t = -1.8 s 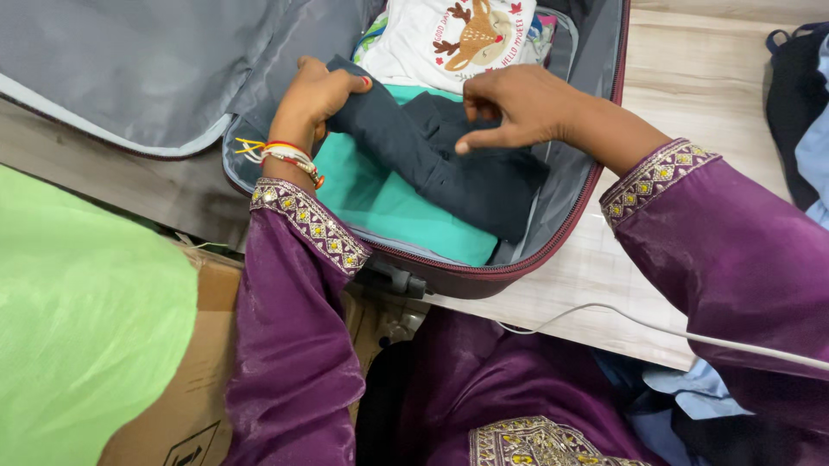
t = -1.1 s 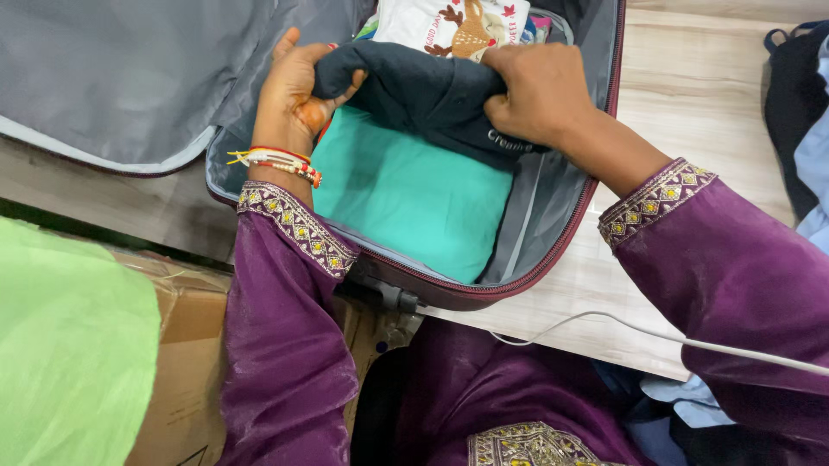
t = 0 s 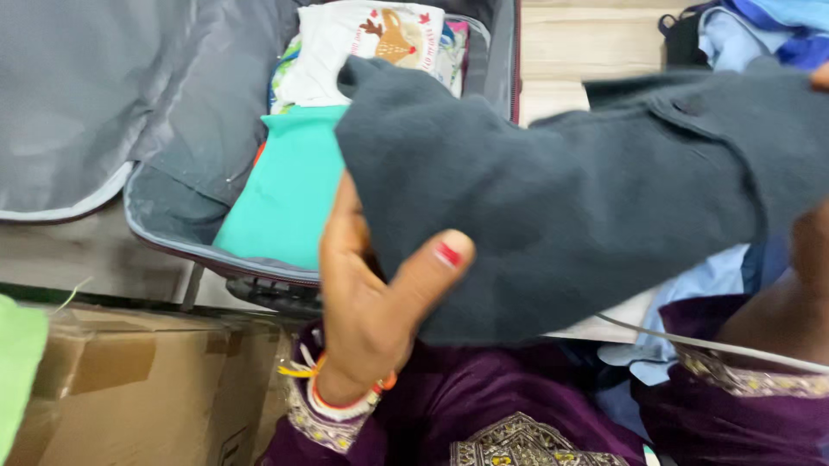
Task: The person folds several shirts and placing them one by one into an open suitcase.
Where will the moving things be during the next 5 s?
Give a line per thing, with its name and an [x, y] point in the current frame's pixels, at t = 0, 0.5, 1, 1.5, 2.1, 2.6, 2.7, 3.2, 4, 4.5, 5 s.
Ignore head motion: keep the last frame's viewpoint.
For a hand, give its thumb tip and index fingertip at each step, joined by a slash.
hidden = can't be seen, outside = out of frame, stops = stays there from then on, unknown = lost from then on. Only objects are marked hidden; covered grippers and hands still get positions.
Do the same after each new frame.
dark grey polo shirt: [570, 201] [637, 216] [617, 218] [611, 219] [613, 205] [599, 183] [597, 183] [598, 223] [618, 297] [696, 212] [608, 144]
left hand: [449, 241]/[414, 143] [551, 219]/[541, 158] [604, 183]/[600, 145] [583, 178]/[561, 157] [574, 171]/[564, 150] [595, 186]/[568, 154] [595, 211]/[564, 166] [543, 274]/[553, 247] [520, 351]/[541, 339] [569, 134]/[587, 92] [569, 178]/[566, 142]
right hand: [741, 142]/[735, 100] [728, 270]/[718, 229] [652, 169]/[660, 156] [665, 181]/[689, 158] [685, 197]/[693, 159] [650, 219]/[653, 197] [646, 213]/[654, 189] [646, 298]/[661, 257] [775, 374]/[739, 332] outside [639, 166]/[666, 132]

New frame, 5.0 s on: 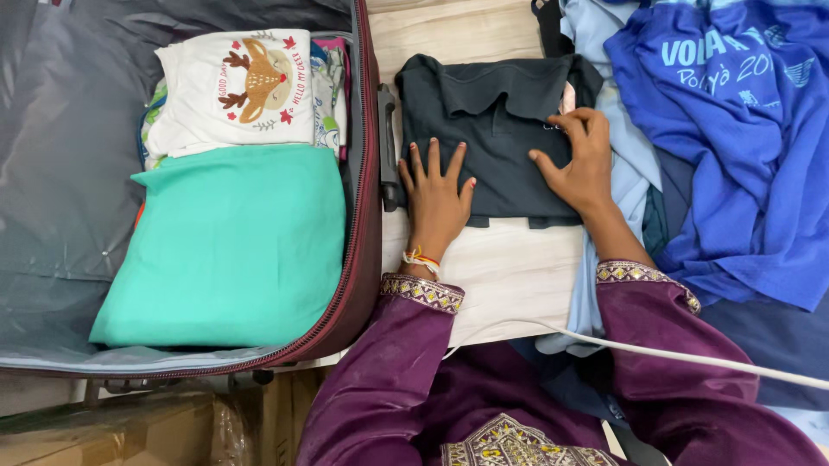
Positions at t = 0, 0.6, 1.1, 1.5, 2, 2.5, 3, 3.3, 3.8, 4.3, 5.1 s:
dark grey polo shirt: [499, 142] [510, 259] [512, 209] [497, 229] [500, 179] [493, 181] [500, 184] [501, 187] [495, 190] [488, 260] [496, 244]
left hand: [470, 182]/[459, 147] [489, 310]/[464, 271] [454, 171]/[437, 135] [459, 256]/[434, 212] [449, 272]/[402, 227] [441, 284]/[402, 229] [446, 293]/[407, 238] [447, 292]/[405, 237] [443, 292]/[408, 236] [440, 464]/[476, 439] [493, 228]/[466, 196]
right hand: [533, 158]/[548, 121] [553, 238]/[557, 184] [537, 140]/[539, 106] [502, 236]/[506, 185] [506, 182]/[518, 139] [512, 287]/[510, 241] [509, 267]/[500, 252] [499, 291]/[488, 252] [525, 219]/[517, 214] [504, 252]/[491, 227] [504, 206]/[517, 161]

